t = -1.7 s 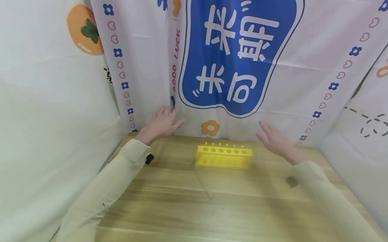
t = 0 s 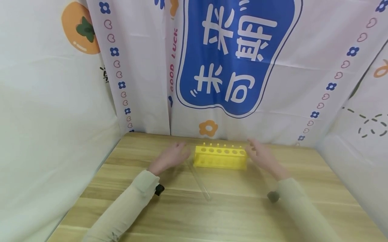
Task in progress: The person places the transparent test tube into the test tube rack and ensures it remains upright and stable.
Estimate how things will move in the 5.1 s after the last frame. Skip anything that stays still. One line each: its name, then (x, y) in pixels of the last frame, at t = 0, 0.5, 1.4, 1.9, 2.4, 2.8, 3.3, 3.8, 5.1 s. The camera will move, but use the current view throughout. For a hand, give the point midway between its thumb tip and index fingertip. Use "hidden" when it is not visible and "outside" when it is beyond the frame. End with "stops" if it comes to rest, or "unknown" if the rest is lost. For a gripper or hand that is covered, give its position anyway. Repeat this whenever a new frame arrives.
transparent test tube: (201, 183) (201, 183) (201, 183) (200, 183) (199, 182) (191, 179) (186, 179) (183, 176) (189, 165)
left hand: (183, 147) (185, 153) (190, 157) (190, 160) (189, 163) (185, 161) (182, 157) (180, 156) (188, 137)
right hand: (241, 142) (241, 146) (242, 150) stops

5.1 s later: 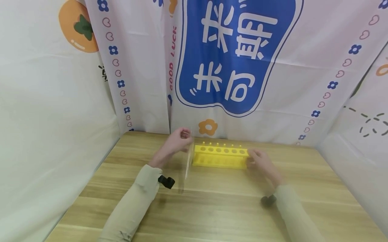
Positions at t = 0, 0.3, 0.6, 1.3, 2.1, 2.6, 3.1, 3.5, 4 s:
transparent test tube: (188, 165) (194, 145) (197, 137) (202, 126) (203, 131) (204, 136) (204, 141) stops
left hand: (187, 137) (191, 128) (194, 120) (197, 114) (199, 119) (201, 122) (201, 127) (200, 130) (200, 133)

